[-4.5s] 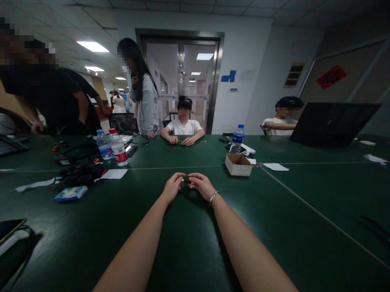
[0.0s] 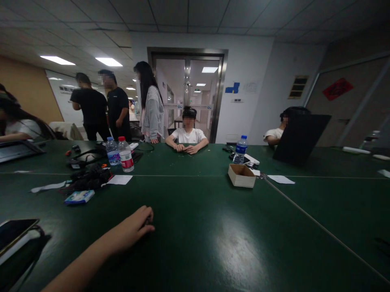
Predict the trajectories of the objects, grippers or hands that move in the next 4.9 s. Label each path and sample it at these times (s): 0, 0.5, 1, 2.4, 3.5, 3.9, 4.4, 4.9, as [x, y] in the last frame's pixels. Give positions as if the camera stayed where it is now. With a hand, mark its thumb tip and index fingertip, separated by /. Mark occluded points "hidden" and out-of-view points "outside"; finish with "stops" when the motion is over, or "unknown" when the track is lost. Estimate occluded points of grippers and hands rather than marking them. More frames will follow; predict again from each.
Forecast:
small black USB device with a metal tip: [148, 221] [188, 200] [184, 192] stops
left hand: [151, 228]/[150, 226] [195, 202]/[193, 201] [191, 190]/[188, 194] [184, 187]/[184, 186] [186, 189]/[185, 187] [185, 188]/[185, 188] [185, 186]/[184, 191] [184, 185]/[183, 192]

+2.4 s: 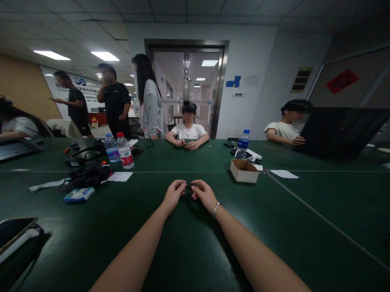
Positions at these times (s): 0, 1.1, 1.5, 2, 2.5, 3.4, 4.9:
left hand: [186, 184]/[186, 183] [187, 185]/[186, 183] [186, 184]/[186, 184] [186, 182]/[185, 188] [185, 181]/[184, 188] [186, 186]/[186, 182] [207, 221]/[225, 222]

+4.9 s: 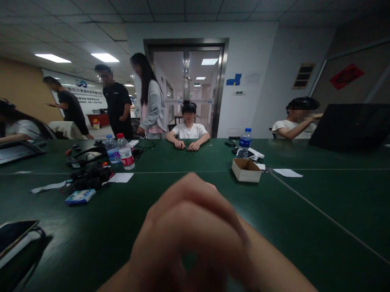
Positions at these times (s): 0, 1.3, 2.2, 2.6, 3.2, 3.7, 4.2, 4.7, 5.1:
small black USB device with a metal tip: hidden [194, 183] [189, 189] stops
left hand: [209, 228]/[228, 229] [199, 180]/[202, 172] [186, 187]/[186, 184] [186, 185]/[186, 185] [186, 186]/[185, 188] [186, 186]/[184, 186] [185, 185]/[185, 188] [187, 188]/[185, 187] [186, 188]/[185, 184]

